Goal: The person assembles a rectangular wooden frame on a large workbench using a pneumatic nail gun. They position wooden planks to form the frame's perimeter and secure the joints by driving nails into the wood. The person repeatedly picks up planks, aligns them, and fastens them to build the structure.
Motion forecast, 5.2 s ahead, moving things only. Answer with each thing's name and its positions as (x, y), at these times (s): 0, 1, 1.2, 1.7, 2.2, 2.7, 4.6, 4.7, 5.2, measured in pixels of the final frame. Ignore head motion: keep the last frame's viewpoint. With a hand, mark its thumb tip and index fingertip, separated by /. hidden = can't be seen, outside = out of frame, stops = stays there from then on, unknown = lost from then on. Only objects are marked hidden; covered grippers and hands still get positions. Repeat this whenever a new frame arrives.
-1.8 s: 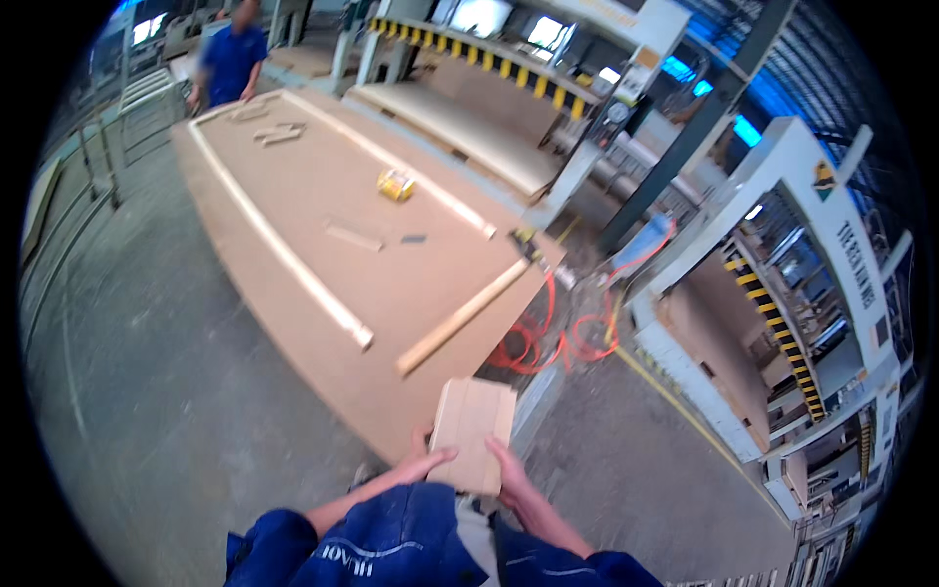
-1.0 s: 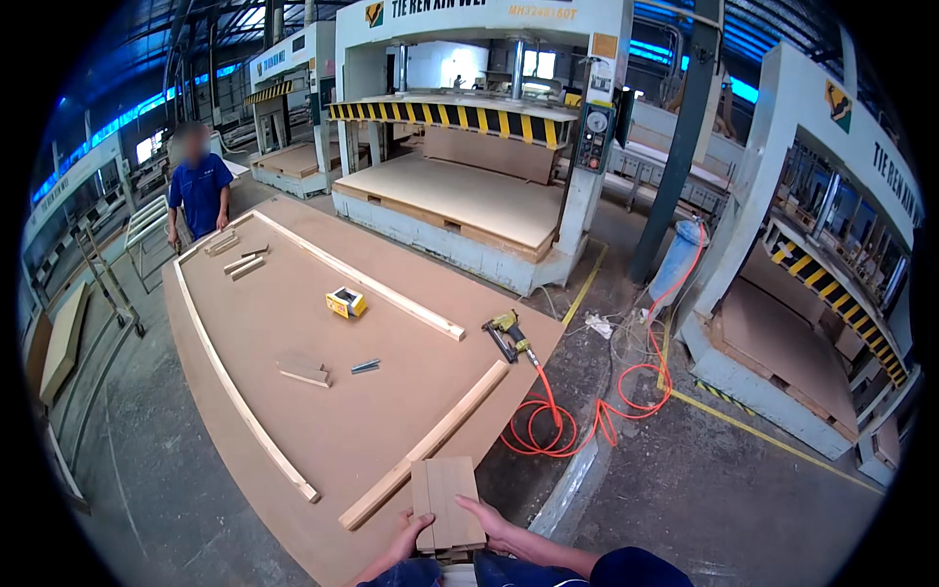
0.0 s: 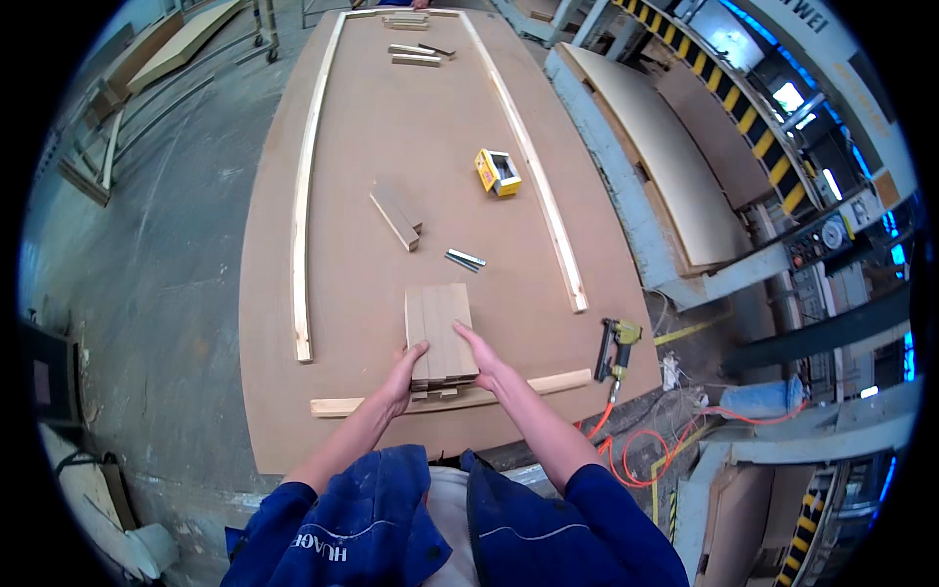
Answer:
stack of short wooden blocks: (439, 338) (433, 233) (443, 222) stops
medium wooden cross plank: (458, 398) (458, 398) (458, 398) (455, 396) (448, 335) (453, 323) (445, 327) stops
green pneumatic nail gun: (618, 346) (618, 346) (618, 346) (609, 347) (607, 356) (610, 355) (261, 382) (248, 382) (244, 379)
long wooden plank: (304, 179) (304, 179) (304, 179) (304, 179) (304, 179) (304, 179) (304, 179) (304, 179) (310, 226)
left hand: (426, 352)/(427, 353) (413, 236)/(407, 245) (427, 270)/(402, 257) (385, 417)/(388, 394) (374, 369)/(372, 347) (400, 339)/(399, 322) (267, 381)/(257, 383) (289, 393)/(261, 372) (321, 368)/(312, 328)
right hand: (454, 321)/(435, 335) (445, 229)/(453, 234) (462, 267)/(478, 254) (602, 368)/(617, 366) (597, 374)/(609, 377) (603, 377)/(614, 375) (430, 374)/(433, 348) (433, 341)/(432, 317) (428, 344)/(419, 329)

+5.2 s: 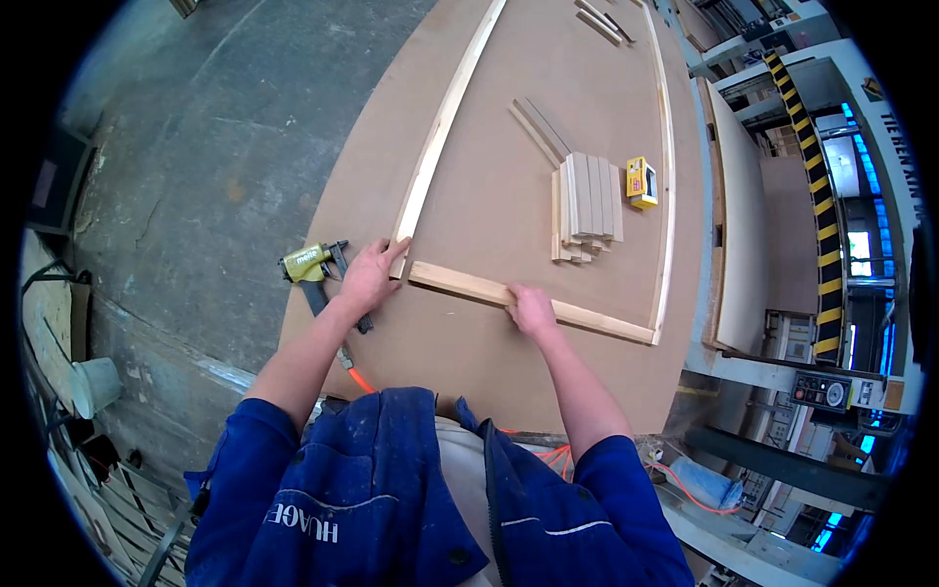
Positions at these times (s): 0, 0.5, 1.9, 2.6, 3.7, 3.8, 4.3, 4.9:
green pneumatic nail gun: (314, 274) (314, 274) (314, 274) (314, 274) (314, 274) (314, 274) (320, 279) (377, 282)
long wooden plank: (442, 129) (442, 126) (467, 70) (467, 70) (433, 150) (432, 150) (445, 150) (445, 150)
short wooden block: hidden hidden (567, 193) (488, 229) (444, 264) (444, 265) (463, 271) (461, 271)
left hand: (395, 286)/(406, 240) (394, 282)/(406, 241) (407, 366)/(413, 336) (405, 360)/(409, 337) (393, 285)/(401, 243) (393, 286)/(400, 243) (324, 300)/(300, 297) (377, 295)/(369, 307)
right hand: (510, 307)/(507, 288) (503, 307)/(502, 287) (554, 223)/(571, 226) (520, 275)/(512, 256) (484, 275)/(474, 258) (480, 275)/(470, 259) (399, 283)/(406, 235) (396, 284)/(402, 237)

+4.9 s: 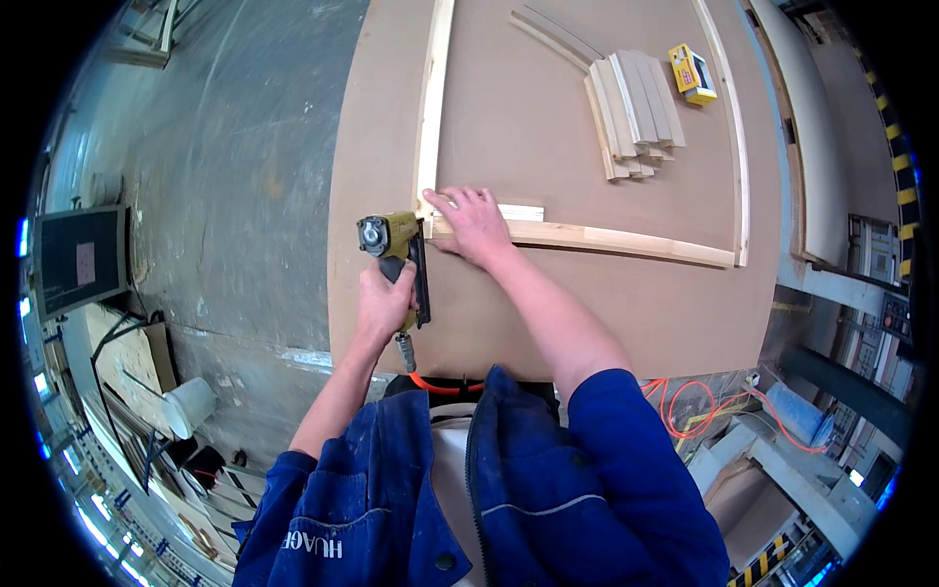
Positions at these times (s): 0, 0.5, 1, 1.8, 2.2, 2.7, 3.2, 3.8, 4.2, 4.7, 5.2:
green pneumatic nail gun: (395, 255) (419, 251) (418, 255) (436, 236) (439, 239) (395, 164) (469, 214) (506, 216) (475, 225) (434, 379) (498, 383)
short wooden block: (505, 213) (507, 211) (502, 210) (488, 210) (486, 209) (487, 209) (497, 209) (510, 209) (492, 209) stops
left hand: (411, 264)/(407, 277) (423, 266)/(414, 279) (408, 263)/(404, 273) (419, 246)/(414, 261) (420, 250)/(417, 268) (362, 189)/(352, 200) (409, 225)/(395, 216) (437, 227)/(422, 218) (414, 245)/(402, 237) (407, 396)/(401, 376) (470, 376)/(461, 348)
right hand: (438, 243)/(429, 193) (437, 243)/(426, 192) (436, 244)/(427, 189) (520, 215)/(532, 199) (519, 214)/(531, 199) (522, 213)/(532, 197) (519, 213)/(527, 199) (518, 215)/(526, 199) (521, 215)/(528, 200) (541, 229)/(549, 201) (608, 440)/(617, 437)

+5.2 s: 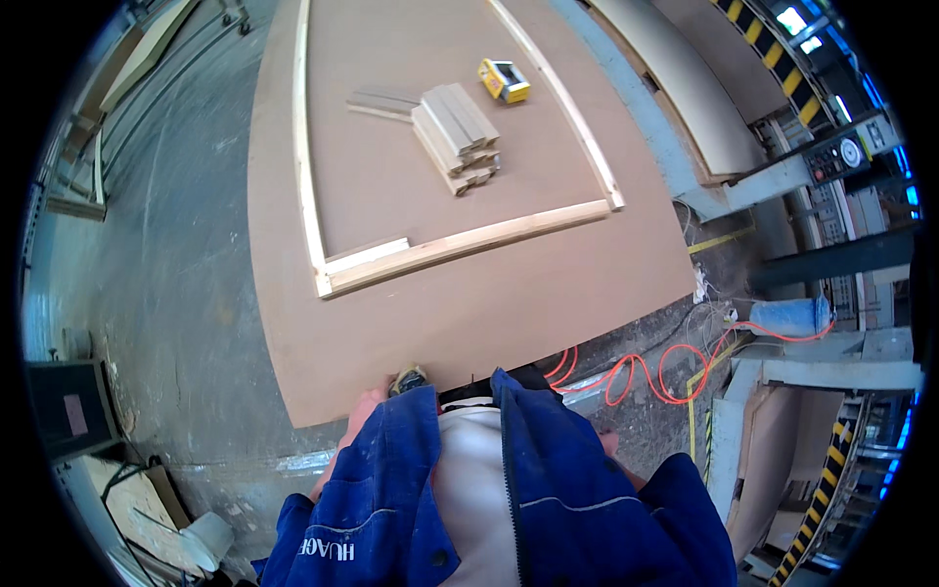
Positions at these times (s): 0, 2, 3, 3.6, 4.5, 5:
green pneumatic nail gun: (409, 382) (549, 281) stops
long wooden plank: (566, 100) (566, 100) (566, 100) (566, 100) (566, 100) (576, 120)
short wooden block: hidden (487, 140) (507, 151) stops
short wooden block: hidden hidden (465, 134) (615, 207) (576, 203) (549, 201)
orange air hose: (565, 370) (649, 335) (665, 328) (713, 255) stops
left hand: (405, 399)/(393, 380) (486, 165)/(474, 164) (469, 159)/(449, 171) (589, 261)/(581, 250) (532, 224)/(525, 231) (513, 206)/(505, 198)
right hand: (589, 426)/(599, 421) (653, 314)/(649, 310) (670, 317)/(667, 314) (664, 197)/(648, 160) (617, 214)/(613, 200) (594, 231)/(602, 206)

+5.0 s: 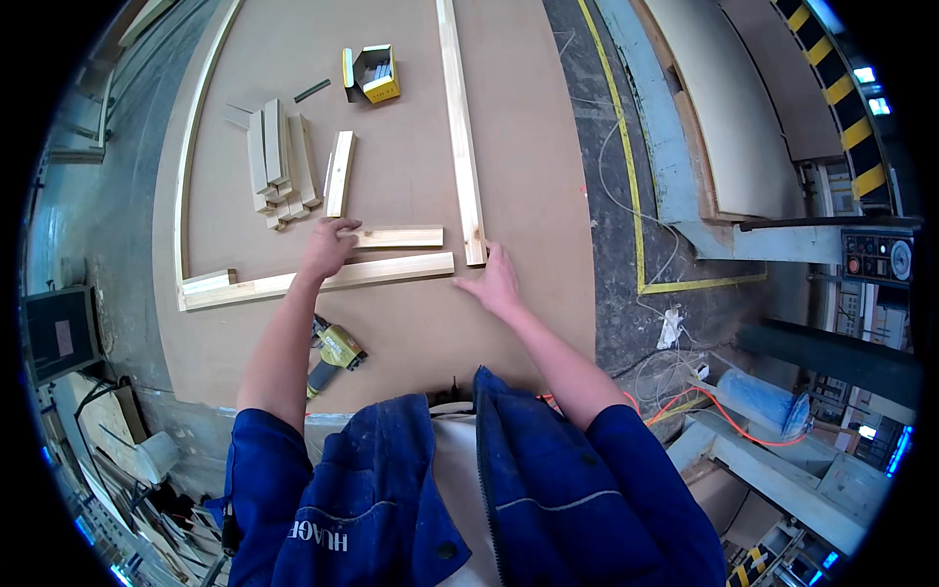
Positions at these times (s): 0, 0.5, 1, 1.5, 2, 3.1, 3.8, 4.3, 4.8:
green pneumatic nail gun: (333, 352) (333, 352) (333, 352) (333, 352) (333, 352) (333, 352) (333, 352) (327, 347) (396, 309)
long wooden plank: (459, 125) (449, 135) (448, 128) (448, 120) (445, 93) (452, 145) (451, 142) (449, 139) (445, 131)
left hand: (354, 238)/(354, 224) (367, 271)/(366, 240) (359, 284)/(366, 237) (369, 284)/(370, 237) (270, 275)/(249, 307) (261, 275)/(241, 302) (260, 269)/(240, 302) (335, 383)/(316, 347) (399, 325)/(392, 336)

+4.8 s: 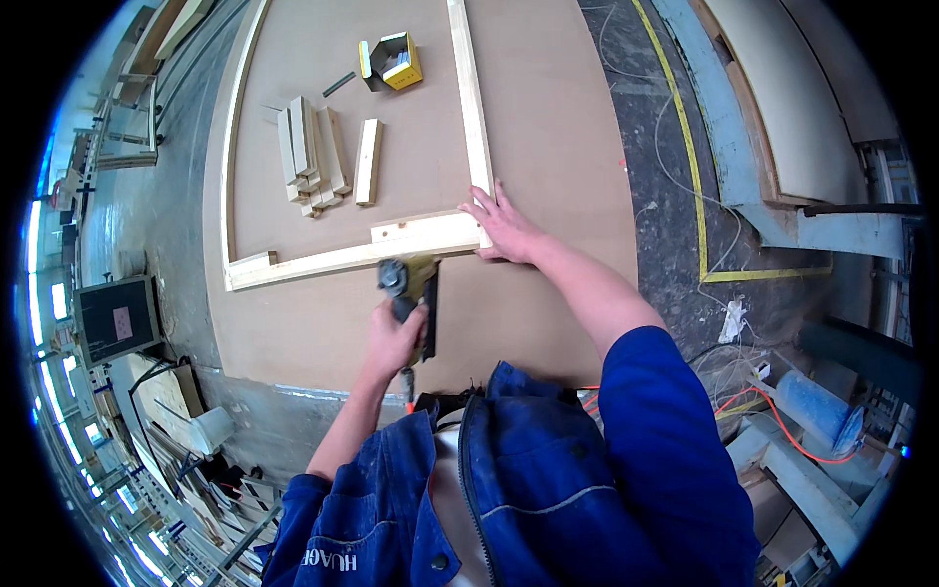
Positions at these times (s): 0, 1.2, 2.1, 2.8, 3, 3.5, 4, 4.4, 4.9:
green pneumatic nail gun: (409, 291) (456, 260) (426, 264) (454, 243) (455, 244) (455, 245) (429, 252) (192, 234) (338, 246)
left hand: (424, 307)/(418, 318) (467, 273)/(462, 285) (442, 276)/(442, 285) (468, 256)/(460, 267) (466, 256)/(461, 268) (468, 262)/(462, 271) (446, 262)/(441, 274) (204, 245)/(206, 256) (323, 260)/(331, 241)

